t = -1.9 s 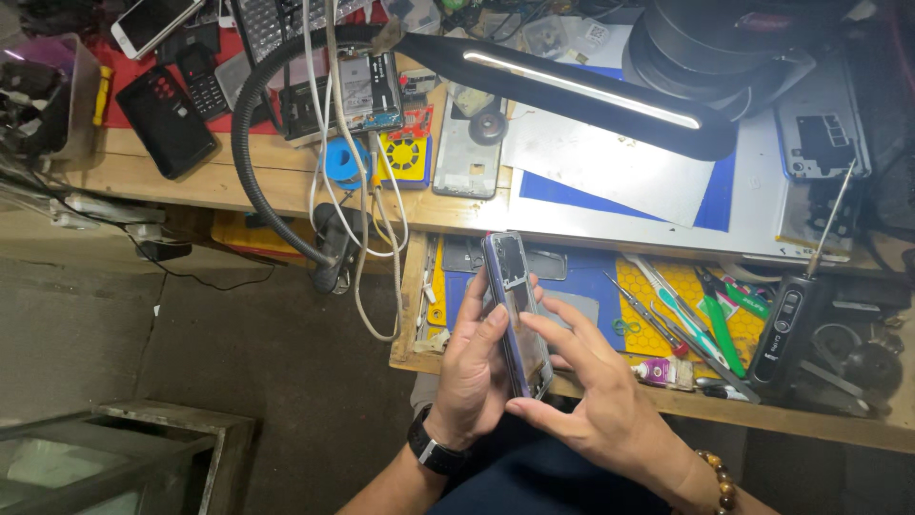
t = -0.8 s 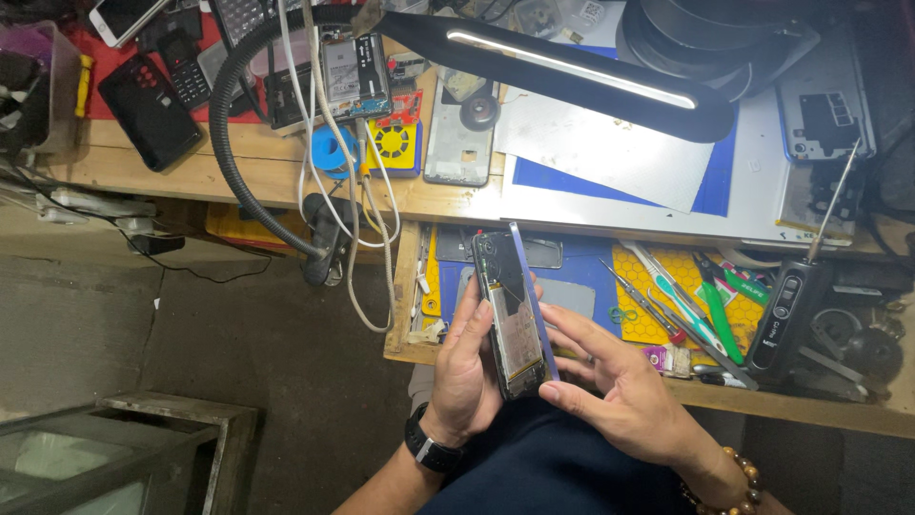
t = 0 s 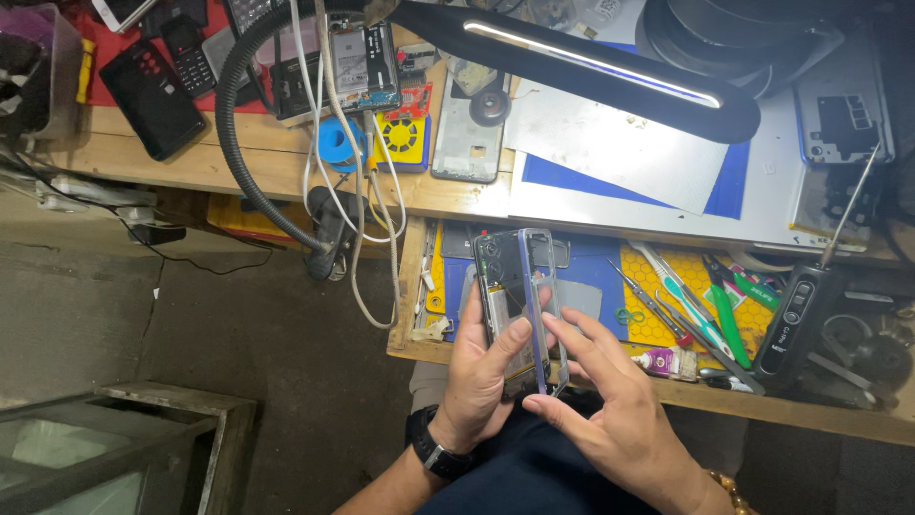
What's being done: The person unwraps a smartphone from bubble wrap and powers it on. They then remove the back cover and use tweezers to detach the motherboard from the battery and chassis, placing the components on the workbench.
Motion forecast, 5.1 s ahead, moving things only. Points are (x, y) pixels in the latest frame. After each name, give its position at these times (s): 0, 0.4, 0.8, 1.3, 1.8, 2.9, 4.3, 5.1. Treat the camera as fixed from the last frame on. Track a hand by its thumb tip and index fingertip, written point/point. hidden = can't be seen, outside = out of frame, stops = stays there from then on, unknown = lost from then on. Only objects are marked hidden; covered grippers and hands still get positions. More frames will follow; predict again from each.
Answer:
opened smartphone body with battery: (505, 308) (512, 314) (516, 317) (523, 324) stops
purple-grey phone frame with black shield: (543, 312) (540, 317) (534, 323) (539, 331) (547, 342) (558, 346) (562, 355) (558, 358)
left hand: (523, 320)/(510, 270) (517, 317)/(512, 264) (509, 311)/(516, 264) (521, 329)/(525, 270) (520, 348)/(525, 269) (536, 351)/(532, 274) (537, 351)/(533, 269) (535, 357)/(536, 281)
right hand: (531, 405)/(547, 316) (519, 412)/(547, 320) (534, 387)/(548, 333) (580, 281)/(580, 253) (574, 275)/(565, 246) (561, 270)/(569, 255) (595, 253)/(591, 246) (574, 284)/(581, 264)

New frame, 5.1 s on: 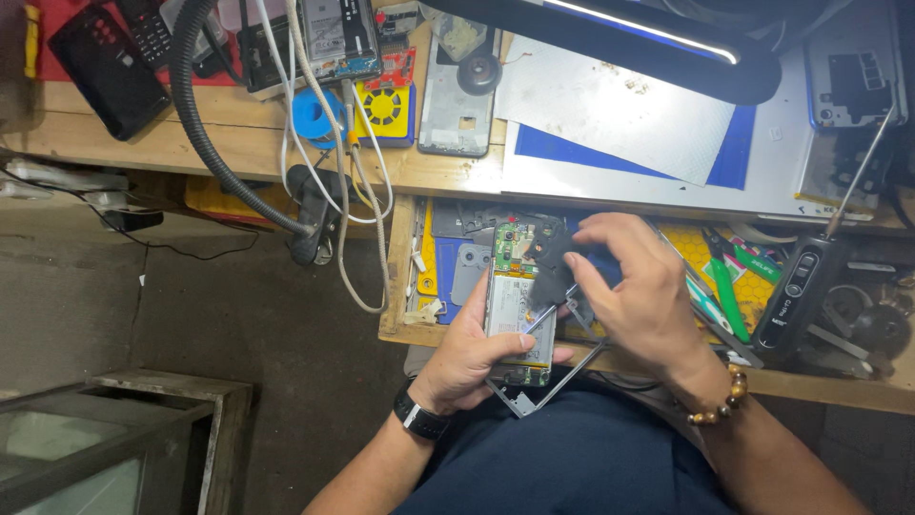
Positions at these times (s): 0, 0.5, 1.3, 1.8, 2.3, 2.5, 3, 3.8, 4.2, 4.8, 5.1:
opened smartphone body with battery: (523, 302) (520, 302) (517, 301) (498, 297) (442, 276) (434, 273) (435, 274) (409, 286) (410, 284) (434, 276) (435, 270)
purple-grey phone frame with black shield: (555, 338) (550, 340) (562, 336) (556, 332) (586, 319) (590, 317) (553, 312) (541, 303) (516, 280) (537, 293) (529, 287)
green motherboard: (523, 245) (523, 244) (520, 245) (502, 240) (439, 223) (429, 219) (431, 222) (400, 227) (403, 226) (428, 218) (428, 212)
left hand: (531, 338)/(531, 259) (533, 342)/(524, 255) (530, 337)/(526, 250) (513, 324)/(502, 243) (459, 304)/(449, 231) (451, 302)/(436, 224) (450, 305)/(440, 226) (414, 325)/(408, 235) (416, 325)/(413, 236) (440, 311)/(436, 220) (440, 305)/(435, 218)
right hand: (571, 262)/(578, 240) (532, 285)/(533, 266) (604, 278)/(600, 231) (593, 269)/(576, 239) (601, 241)/(590, 227) (578, 239)/(575, 235) (515, 255)/(503, 244) (474, 288)/(477, 291) (524, 293)/(522, 241) (537, 329)/(538, 256) (524, 320)/(521, 249)

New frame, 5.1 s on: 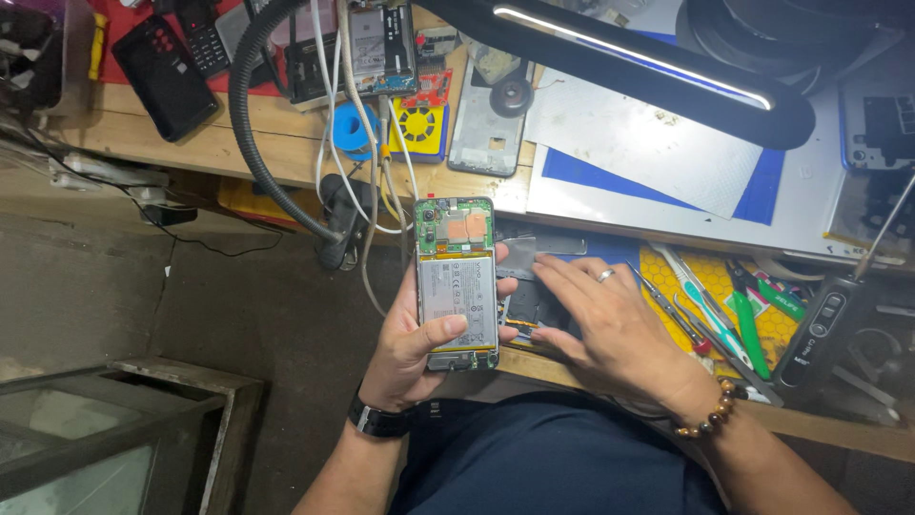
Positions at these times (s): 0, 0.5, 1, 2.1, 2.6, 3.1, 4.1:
opened smartphone body with battery: (457, 285) (495, 284) (564, 294) (566, 302) stops
purple-grey phone frame with black shield: (550, 309) (530, 304) stops
green motherboard: (455, 227) (496, 227) (573, 242) (577, 247) stops
left hand: (461, 319)/(460, 234) (476, 274)/(505, 230) (558, 288)/(577, 261) (560, 304)/(569, 267) (560, 307)/(571, 268) stops
right hand: (540, 340)/(541, 269) (557, 320)/(558, 263) (614, 284)/(611, 268) (565, 289)/(566, 262) (570, 280)/(572, 260) (590, 280)/(591, 269) (580, 281)/(591, 275)

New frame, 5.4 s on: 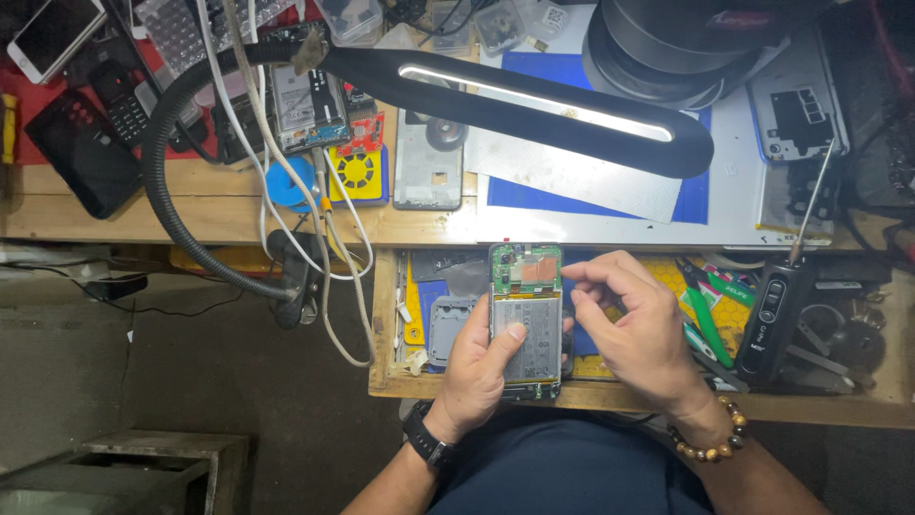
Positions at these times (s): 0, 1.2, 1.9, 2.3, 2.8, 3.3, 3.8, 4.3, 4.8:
green motherboard: (526, 269) (527, 280) (508, 264) (505, 263) (508, 266) (512, 267) (514, 268) (523, 268) (524, 269)
metal tweezers: (708, 362) (708, 362) (708, 362) hidden hidden hidden hidden (635, 310) (610, 295)
left hand: (520, 321)/(534, 288) (532, 344)/(528, 296) (510, 324)/(517, 287) (504, 314)/(512, 285) (505, 319)/(515, 289) (508, 318)/(517, 290) (510, 319)/(518, 286) (517, 320)/(528, 285) (518, 320)/(530, 285)
right hand: (576, 294)/(568, 277) (553, 280)/(554, 279) (555, 293)/(550, 262) (644, 268)/(640, 261) (654, 342)/(664, 323) (653, 329)/(656, 317) (657, 337)/(667, 327) (643, 320)/(641, 288) (623, 316)/(602, 280)

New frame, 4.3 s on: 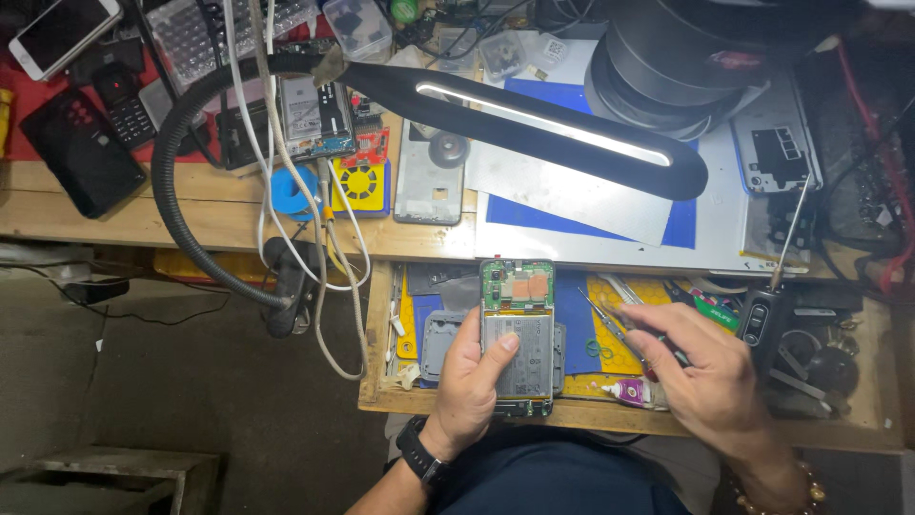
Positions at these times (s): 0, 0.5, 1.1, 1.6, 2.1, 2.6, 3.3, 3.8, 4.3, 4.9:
opened smartphone body with battery: (518, 338) (517, 339) (521, 346) (525, 356) (520, 354) (520, 356) (521, 355) (521, 358) (520, 359) (463, 316)
green motherboard: (518, 285) (519, 286) (524, 291) (521, 302) (517, 302) (516, 305) (520, 306) (521, 311) (524, 309) (607, 265)
metal tweezers: (626, 329) (604, 312) (602, 315) (591, 338) (586, 335) (588, 343) (629, 315) (585, 295) (592, 286) (682, 267)
left hand: (511, 335)/(522, 302) (512, 335)/(524, 302) (516, 341)/(521, 301) (505, 321)/(525, 309) (516, 327)/(525, 301) (527, 329)/(533, 302) (530, 329)/(525, 295) (531, 336)/(524, 302) (529, 333)/(522, 302) (474, 295)/(457, 252)
right hand: (634, 340)/(632, 308) (615, 335)/(595, 298) (601, 322)/(587, 299) (591, 333)/(577, 316) (589, 333)/(573, 318) (589, 334)/(572, 321) (585, 316)/(586, 289) (552, 304)/(552, 285) (564, 295)/(558, 294) (650, 274)/(644, 268)

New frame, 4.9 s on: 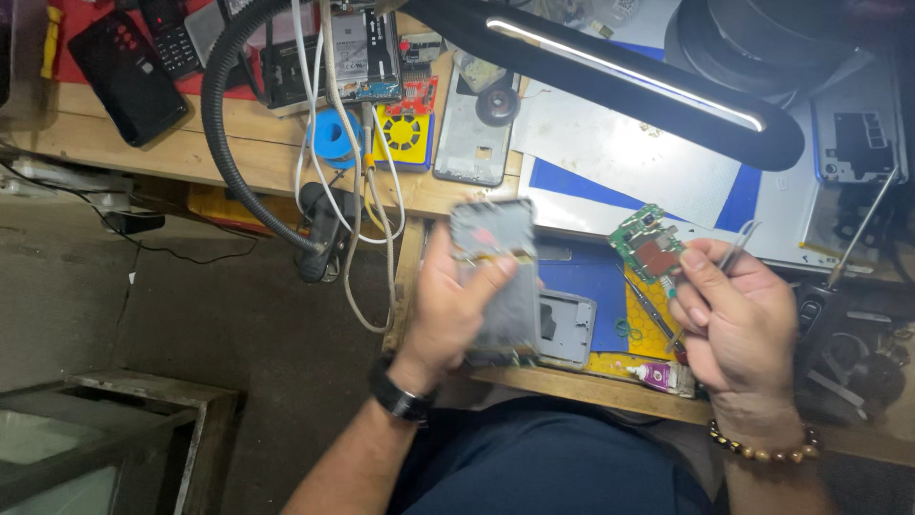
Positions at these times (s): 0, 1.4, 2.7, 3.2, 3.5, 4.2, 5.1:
opened smartphone body with battery: (496, 280) (527, 314) stops
green motherboard: (649, 245) (606, 270) (573, 285) (575, 281) (575, 280) (583, 275) (592, 260)
metal tweezers: (733, 253) (683, 276) (604, 280) (605, 295) (607, 296) (620, 294) (615, 279)
left hand: (509, 260)/(495, 216) (545, 333)/(554, 272) (552, 273)/(574, 265) (551, 276)/(574, 266) (553, 275)/(578, 267) (559, 272)/(585, 263) (566, 276)/(583, 258)
right hand: (694, 258)/(689, 252) (649, 278)/(643, 272) (587, 289)/(589, 272) (589, 288)/(585, 264) (592, 294)/(585, 266) (594, 290)/(589, 276) (578, 282)/(586, 276)

